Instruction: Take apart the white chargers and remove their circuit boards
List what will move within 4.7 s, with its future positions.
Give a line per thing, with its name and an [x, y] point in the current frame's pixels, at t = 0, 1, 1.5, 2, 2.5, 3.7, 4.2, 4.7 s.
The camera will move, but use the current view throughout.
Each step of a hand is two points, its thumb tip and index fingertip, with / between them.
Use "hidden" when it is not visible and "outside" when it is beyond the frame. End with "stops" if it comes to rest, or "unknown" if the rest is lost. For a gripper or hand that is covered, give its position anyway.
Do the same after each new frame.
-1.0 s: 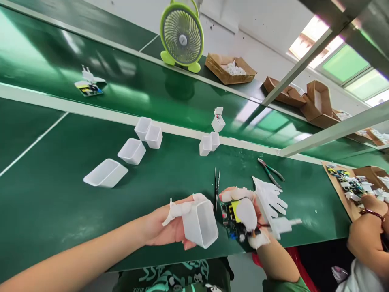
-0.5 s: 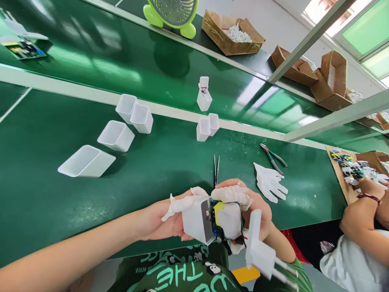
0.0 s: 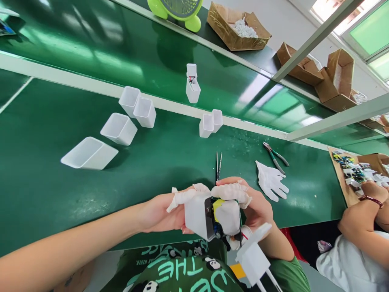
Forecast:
white charger casing: [199, 216] [199, 215] [197, 213] [197, 217] [208, 208] [196, 203] [198, 202] [205, 203]
circuit board with wired white plug cap: [228, 218] [223, 215] [221, 214] [215, 218] [200, 208] [190, 197] [193, 198] [201, 198]
left hand: [195, 192]/[202, 202] [200, 193]/[209, 204] [197, 195]/[209, 202] [196, 193]/[207, 207] [186, 176]/[193, 179] unknown
right hand: [237, 258]/[222, 195] [230, 237]/[216, 194] [229, 241]/[216, 191] [219, 236]/[210, 196] [206, 213]/[202, 203] [201, 208]/[196, 211] [202, 207]/[200, 204] [199, 206]/[208, 193]

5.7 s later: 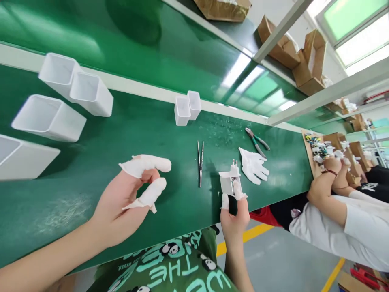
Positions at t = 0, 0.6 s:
left hand: [161, 176]/[174, 172] [169, 191]/[180, 177]

